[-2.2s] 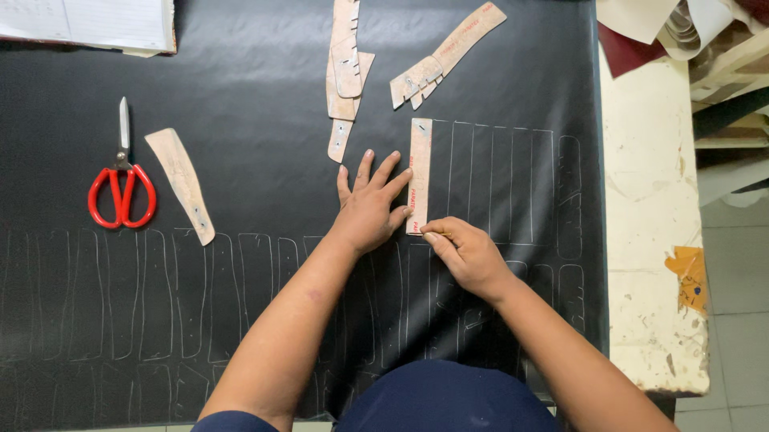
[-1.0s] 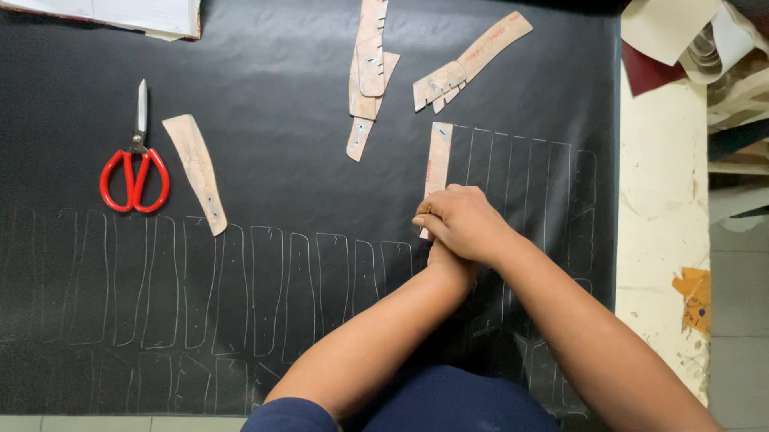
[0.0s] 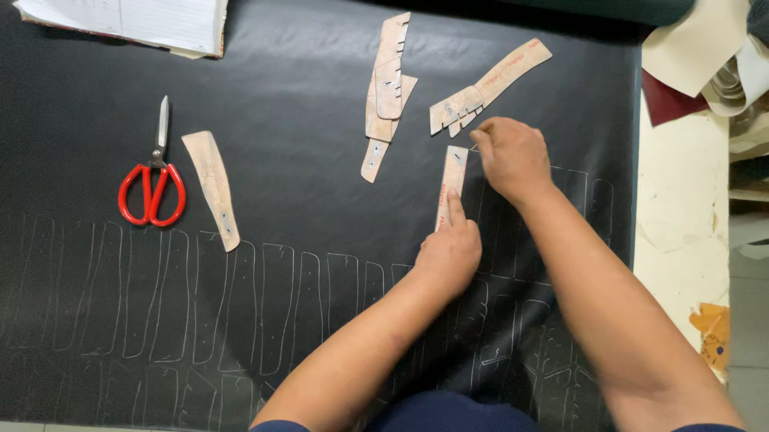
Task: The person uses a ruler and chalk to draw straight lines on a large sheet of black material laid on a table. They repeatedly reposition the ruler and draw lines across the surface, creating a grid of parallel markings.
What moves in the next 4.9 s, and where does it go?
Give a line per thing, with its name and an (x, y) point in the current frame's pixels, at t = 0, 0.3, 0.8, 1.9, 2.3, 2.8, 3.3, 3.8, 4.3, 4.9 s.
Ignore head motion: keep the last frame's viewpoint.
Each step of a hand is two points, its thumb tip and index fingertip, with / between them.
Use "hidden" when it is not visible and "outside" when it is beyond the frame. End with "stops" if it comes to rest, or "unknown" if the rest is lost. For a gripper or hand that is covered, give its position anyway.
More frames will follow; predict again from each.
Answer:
rectangular cardboard ruler strip: (451, 199) (449, 205) (425, 197) (425, 197) (426, 197) (428, 196) stops
thin yellow marking pen: (477, 144) (489, 200) (461, 220) (461, 222) (451, 234) (436, 251) (440, 254) hidden hidden (459, 134)
left hand: (471, 237)/(460, 237) (435, 228)/(438, 203) (412, 233)/(415, 193) (412, 232)/(416, 193) (410, 227)/(418, 194) (411, 230)/(418, 198) (410, 223)/(416, 215) (472, 249)/(468, 223) (457, 224)/(446, 193) (449, 219)/(426, 188)
right hand: (476, 129)/(482, 132) (478, 201)/(472, 203) (448, 226)/(437, 218) (447, 228)/(437, 218) (452, 222)/(440, 219) (434, 257)/(428, 250) (442, 259)/(441, 253) (412, 234)/(415, 231) (422, 176)/(427, 173) (456, 121)/(463, 120)

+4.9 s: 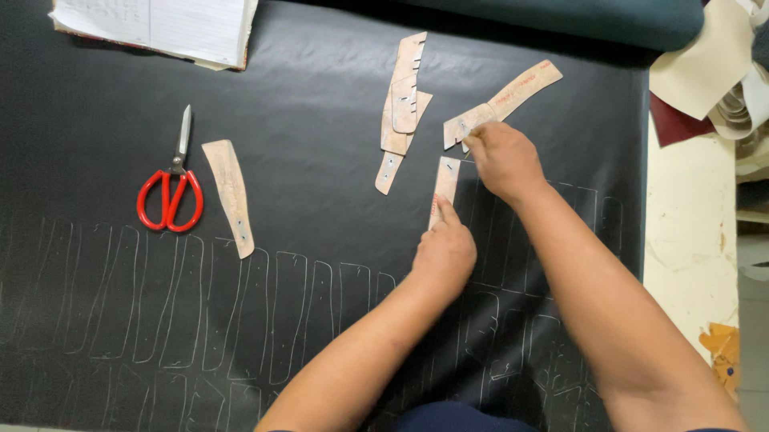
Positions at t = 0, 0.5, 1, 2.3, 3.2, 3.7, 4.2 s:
rectangular cardboard ruler strip: (441, 209) (435, 219) (420, 212) stops
thin yellow marking pen: (469, 149) (449, 219) hidden hidden hidden hidden (417, 270)
stack of notched cardboard templates with narrow tab: (402, 114) (383, 88) stops
left hand: (457, 232)/(434, 201) (371, 162)/(367, 128) (406, 240)/(411, 198) (405, 238)/(410, 196) (406, 236)/(410, 195) (407, 235)/(419, 211) (409, 237)/(421, 213)
right hand: (466, 137)/(473, 136) (439, 258)/(445, 201) (423, 256)/(432, 199) (421, 253)/(431, 197) (421, 251)/(431, 196) (441, 251)/(427, 247) (421, 276)/(416, 267)

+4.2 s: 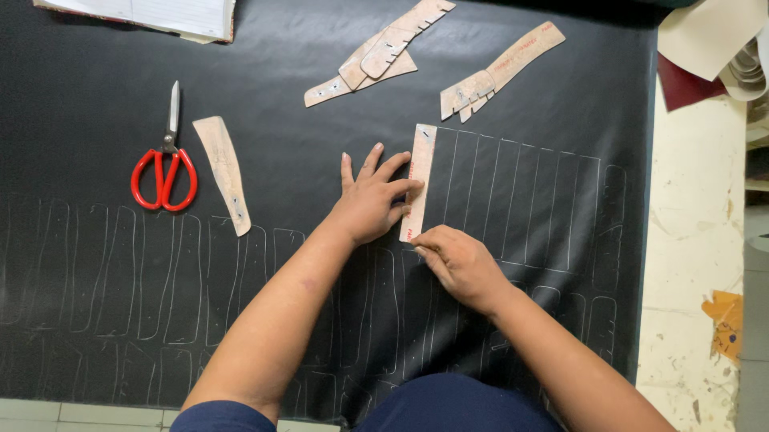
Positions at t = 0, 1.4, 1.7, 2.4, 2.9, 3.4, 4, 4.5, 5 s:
thin yellow marking pen: (417, 246) (430, 116) (446, 120) hidden hidden (560, 270) hidden hidden hidden
left hand: (409, 213)/(420, 189) (449, 206)/(429, 175) (445, 206)/(429, 174) (422, 234)/(422, 197) (343, 291)/(336, 256) (350, 297)/(344, 261) (336, 308)/(345, 284) (335, 302)/(344, 278) (350, 294)/(354, 275)
right hand: (420, 252)/(415, 243) (426, 111)/(430, 109) (444, 111)/(449, 113) (532, 335)/(549, 304) (539, 321)/(585, 295) (547, 270)/(576, 247) (547, 257)/(579, 236) (519, 250)/(540, 228) (488, 250)/(496, 226)

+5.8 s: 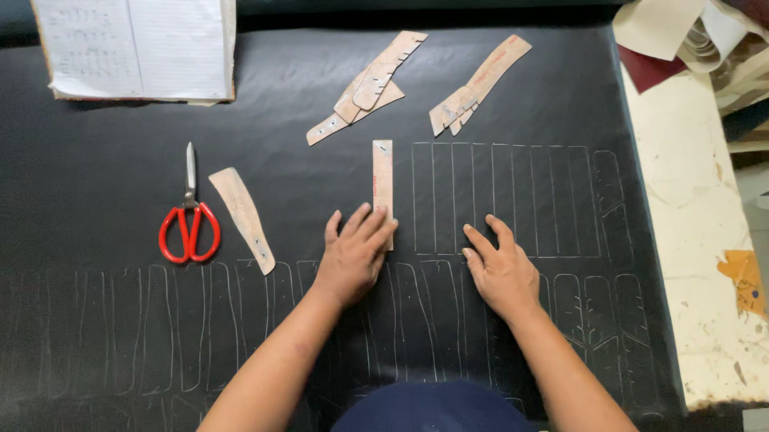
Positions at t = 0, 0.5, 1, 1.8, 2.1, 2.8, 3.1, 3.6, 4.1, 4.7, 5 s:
rectangular cardboard ruler strip: (383, 194) (384, 193) (384, 193) (383, 194) (387, 195) (405, 198) stops
thin yellow marking pen: hidden hidden (460, 264) (454, 264) (468, 252) (436, 240) (435, 241) (437, 239) (446, 251) (433, 249) (421, 242)
left hand: (384, 252)/(394, 221) (384, 236)/(379, 201) (386, 237)/(380, 202) (387, 235)/(375, 195) (386, 239)/(380, 200) (402, 244)/(402, 209) (401, 244)/(402, 209) (403, 243)/(403, 209) (403, 244)/(404, 210) (402, 243)/(403, 208) (444, 246)/(434, 222)
right hand: (465, 254)/(466, 228) (481, 239)/(454, 241) (444, 262)/(437, 259) (441, 267)/(435, 260) (466, 244)/(449, 248) (434, 245)/(423, 224) (431, 247)/(421, 224) (432, 251)/(426, 224) (435, 254)/(430, 251) (435, 251)/(434, 245) (422, 216)/(420, 211)

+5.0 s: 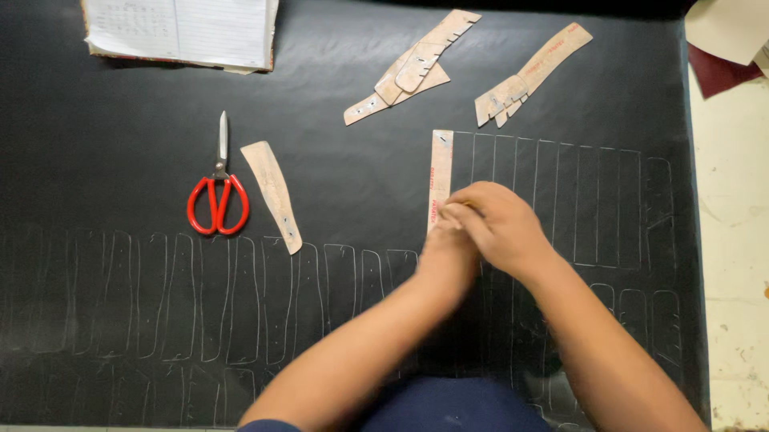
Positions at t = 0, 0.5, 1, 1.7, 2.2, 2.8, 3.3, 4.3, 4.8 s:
rectangular cardboard ruler strip: (440, 187) (442, 188) (442, 187) (441, 191) (418, 188) (419, 187) stops
thin yellow marking pen: (448, 235) (428, 221) (440, 125) (476, 183) (456, 199) (456, 198) (456, 204) (459, 216) (449, 181)
left hand: (467, 240)/(458, 214) (471, 268)/(471, 254) (461, 232)/(453, 226) (427, 230)/(425, 188) (406, 229)/(408, 185) (408, 228)/(410, 184) (409, 230)/(411, 186) (410, 227)/(414, 201) (465, 247)/(461, 229)
right hand: (454, 209)/(452, 204) (424, 229)/(432, 229) (437, 120)/(440, 119) (468, 191)/(461, 193) (451, 204)/(439, 202) (450, 204)/(439, 202) (456, 199)/(441, 200) (455, 218)/(453, 213) (405, 225)/(411, 223)

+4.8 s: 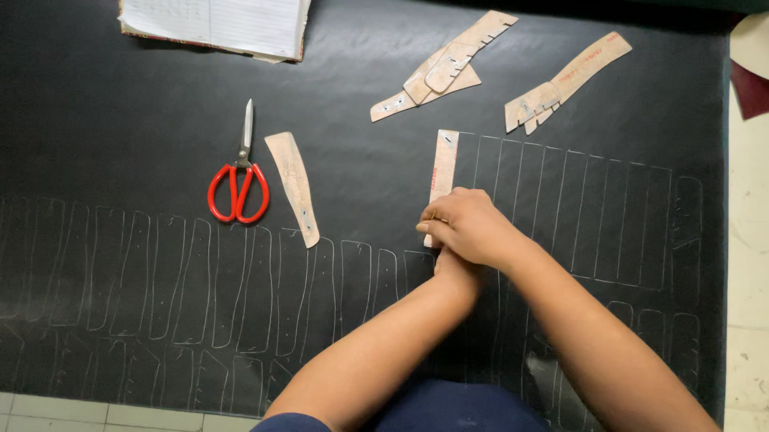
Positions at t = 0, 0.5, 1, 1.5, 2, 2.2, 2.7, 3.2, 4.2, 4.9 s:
rectangular cardboard ruler strip: (441, 186) (441, 195) (442, 187) (431, 189) (418, 186) (418, 187) (418, 187) (420, 186) (423, 186) (425, 182)
thin yellow marking pen: (469, 185) (462, 153) (456, 124) (465, 198) (451, 206) (452, 206) (452, 209) (453, 208) (441, 223) (431, 154)
left hand: (477, 252)/(474, 233) (461, 223)/(436, 186) (460, 218)/(436, 183) (419, 225)/(419, 186) (404, 224)/(408, 183) (405, 224)/(408, 184) (405, 226)/(409, 186) (406, 225)/(410, 185) (408, 217)/(414, 197) (459, 246)/(463, 214)
right hand: (421, 226)/(426, 225) (435, 139)/(440, 139) (454, 117)/(458, 118) (457, 205)/(447, 203) (445, 214)/(431, 207) (446, 214)/(432, 207) (444, 218)/(432, 210) (445, 217)/(434, 210) (446, 226)/(447, 220) (401, 225)/(407, 224)

